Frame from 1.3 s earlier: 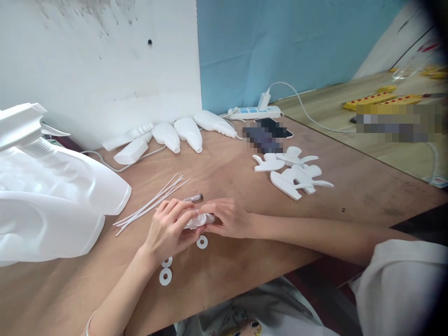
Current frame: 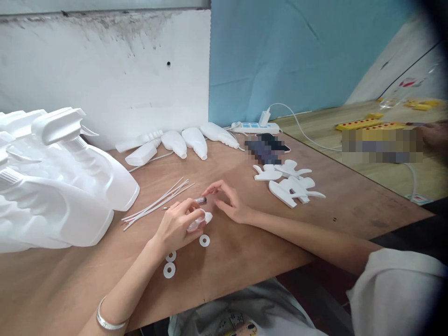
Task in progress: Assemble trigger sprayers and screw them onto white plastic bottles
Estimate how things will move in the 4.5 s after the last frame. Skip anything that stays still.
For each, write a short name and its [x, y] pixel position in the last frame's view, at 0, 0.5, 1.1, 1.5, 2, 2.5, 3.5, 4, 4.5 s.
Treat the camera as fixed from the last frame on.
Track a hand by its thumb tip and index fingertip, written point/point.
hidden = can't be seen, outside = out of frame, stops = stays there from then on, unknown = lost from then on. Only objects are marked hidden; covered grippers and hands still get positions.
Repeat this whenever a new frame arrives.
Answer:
thin white dip tube: hidden hidden [211, 167] [225, 153] [213, 153] [208, 158] [202, 172] [191, 167] [196, 168]
white plastic bottle: [219, 135] [219, 135] [219, 135] [219, 135] [219, 135] [219, 135] [219, 135] [219, 135] [223, 117]
left hand: [200, 222]/[203, 220] [200, 218]/[197, 213] [199, 215]/[198, 208] [199, 216]/[196, 204] [199, 216]/[196, 202] [201, 216]/[196, 204] [201, 216]/[197, 206] [201, 215]/[198, 210] [200, 217]/[198, 212]
right hand: [215, 201]/[208, 192] [191, 188]/[192, 188] [210, 184]/[206, 183] [201, 200]/[201, 198] [200, 203]/[196, 197] [197, 206]/[201, 209] [199, 208]/[200, 207] [219, 143]/[222, 136] unknown

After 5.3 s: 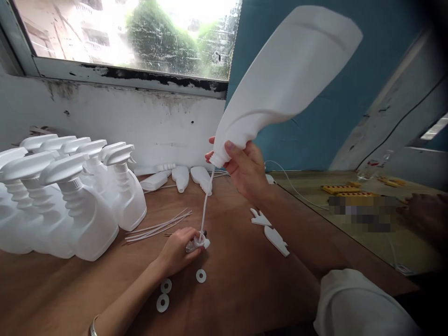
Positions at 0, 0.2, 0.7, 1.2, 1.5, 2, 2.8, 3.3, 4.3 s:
white trigger sprayer head: [198, 243] [198, 244] [196, 241] [186, 238] [185, 239] [186, 238] [185, 235] stops
thin white dip tube: [206, 201] [205, 210] hidden hidden hidden hidden hidden hidden hidden
white plastic bottle: hidden hidden [238, 202] [249, 211] [246, 213] stops
left hand: [202, 248]/[201, 242] [202, 248]/[201, 243] [204, 247]/[202, 236] [194, 225]/[191, 223] [194, 223]/[195, 228] [199, 228]/[197, 233] [201, 230]/[199, 238] stops
right hand: [227, 143]/[222, 139] [215, 165]/[212, 159] [205, 231]/[201, 221] [211, 231]/[206, 223] [209, 234]/[204, 227] [208, 233]/[205, 222] [208, 233]/[205, 222] [208, 233]/[205, 224] [208, 236]/[204, 227]

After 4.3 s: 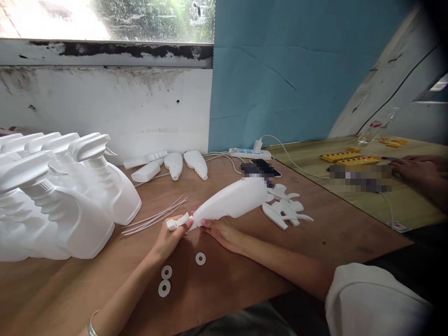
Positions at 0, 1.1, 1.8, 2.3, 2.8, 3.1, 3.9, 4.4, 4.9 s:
white trigger sprayer head: [179, 223] [180, 227] [167, 228] [176, 156] [147, 127] [140, 137] [103, 151] [105, 148] [112, 148]
white plastic bottle: [232, 200] [228, 199] [226, 183] [196, 180] [159, 177] [145, 186] [127, 196] [129, 195] [130, 194]
left hand: [194, 220]/[193, 227] [192, 219]/[199, 232] [180, 214]/[192, 229] [168, 204]/[174, 204] [170, 218]/[161, 216] [173, 217]/[165, 220] [170, 224]/[167, 220] [173, 224]/[169, 222] [191, 231]/[187, 219]
right hand: [202, 222]/[197, 213] [203, 222]/[197, 218] [187, 214]/[175, 212] [174, 165]/[174, 152] [141, 142]/[148, 141] [129, 146]/[139, 141] [96, 189]/[126, 162] [102, 188]/[124, 165] [111, 189]/[137, 163]

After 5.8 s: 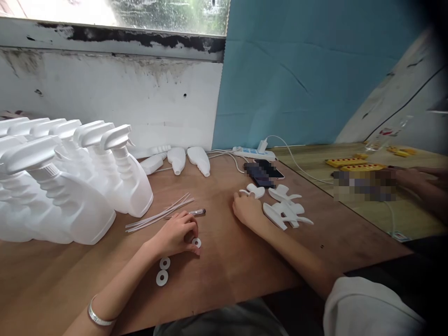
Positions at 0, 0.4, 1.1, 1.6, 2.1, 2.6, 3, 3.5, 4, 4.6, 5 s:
white ring gasket: [197, 243] [195, 241] [189, 214] [196, 220] [198, 218] [198, 215] [198, 215] [198, 221] [197, 220] [198, 217] hidden
white trigger sprayer head: [254, 191] [255, 190] [205, 217] [204, 222] [204, 222] [204, 220] [203, 219] [204, 223] [203, 221] [204, 220] [198, 216]
left hand: [202, 253]/[195, 238] [199, 247]/[194, 237] [192, 212]/[188, 211] [199, 218]/[194, 216] [198, 224]/[196, 221] [197, 222]/[197, 217] [197, 222]/[196, 220] [200, 226]/[199, 219] [199, 224]/[200, 218] [197, 223]/[196, 221] [194, 220]/[192, 219]
right hand: [235, 202]/[238, 200] [234, 195]/[239, 188] [209, 222]/[213, 223] [204, 227]/[203, 220] [204, 227]/[200, 221] [203, 225]/[200, 219] [202, 224]/[197, 221] [202, 229]/[202, 215] [202, 228]/[201, 215] [201, 226]/[202, 214] [199, 243]/[195, 239]

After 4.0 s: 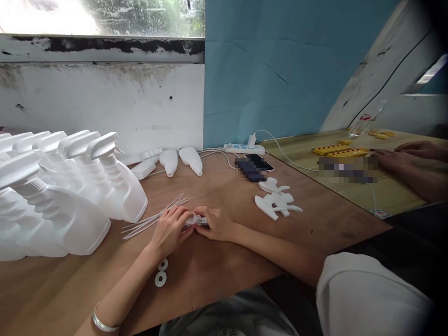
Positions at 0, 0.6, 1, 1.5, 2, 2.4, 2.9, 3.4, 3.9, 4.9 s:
white trigger sprayer head: [197, 220] [197, 219] [191, 216] [159, 198] [183, 212] [187, 217] [190, 217] [189, 215] [187, 215] [186, 219]
thin white dip tube: hidden hidden hidden hidden hidden hidden hidden [211, 161] [207, 172] [183, 183]
small clear-handled screwdriver: hidden hidden hidden [172, 220] [217, 193] [211, 194] stops
left hand: [193, 223]/[193, 218] [191, 222]/[190, 220] [188, 220]/[186, 219] [156, 200]/[153, 200] [181, 213]/[179, 214] [187, 220]/[185, 219] [189, 223]/[188, 220] [188, 221]/[188, 213] [189, 222]/[187, 210] [187, 225]/[184, 222]
right hand: [196, 226]/[194, 214] [195, 225]/[195, 213] [193, 241]/[189, 238] [190, 229]/[183, 229] [202, 204]/[193, 197] [189, 205]/[189, 205] [191, 201]/[189, 203] [198, 192]/[196, 192] [186, 209]/[186, 206] [186, 211]/[187, 211]

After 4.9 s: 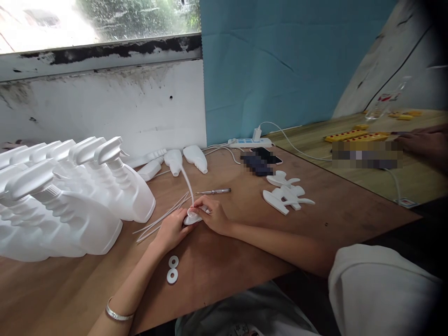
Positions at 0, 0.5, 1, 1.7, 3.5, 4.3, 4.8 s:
white trigger sprayer head: [193, 217] [194, 216] [194, 217] [194, 216] [167, 211] stops
thin white dip tube: [188, 182] [183, 186] [175, 183] [173, 186] [195, 175] stops
white plastic bottle: [196, 158] [196, 158] [196, 158] [196, 158] [197, 159] [246, 109] [253, 112]
left hand: [195, 223]/[192, 221] [195, 221]/[194, 218] [195, 220]/[192, 220] [195, 221]/[193, 220] [167, 199]/[169, 200] stops
right hand: [192, 209]/[193, 210] [193, 209]/[193, 210] [190, 208]/[194, 211] [191, 209]/[193, 213] [202, 157]/[202, 158] [230, 128]/[225, 132] [230, 132]/[226, 136]

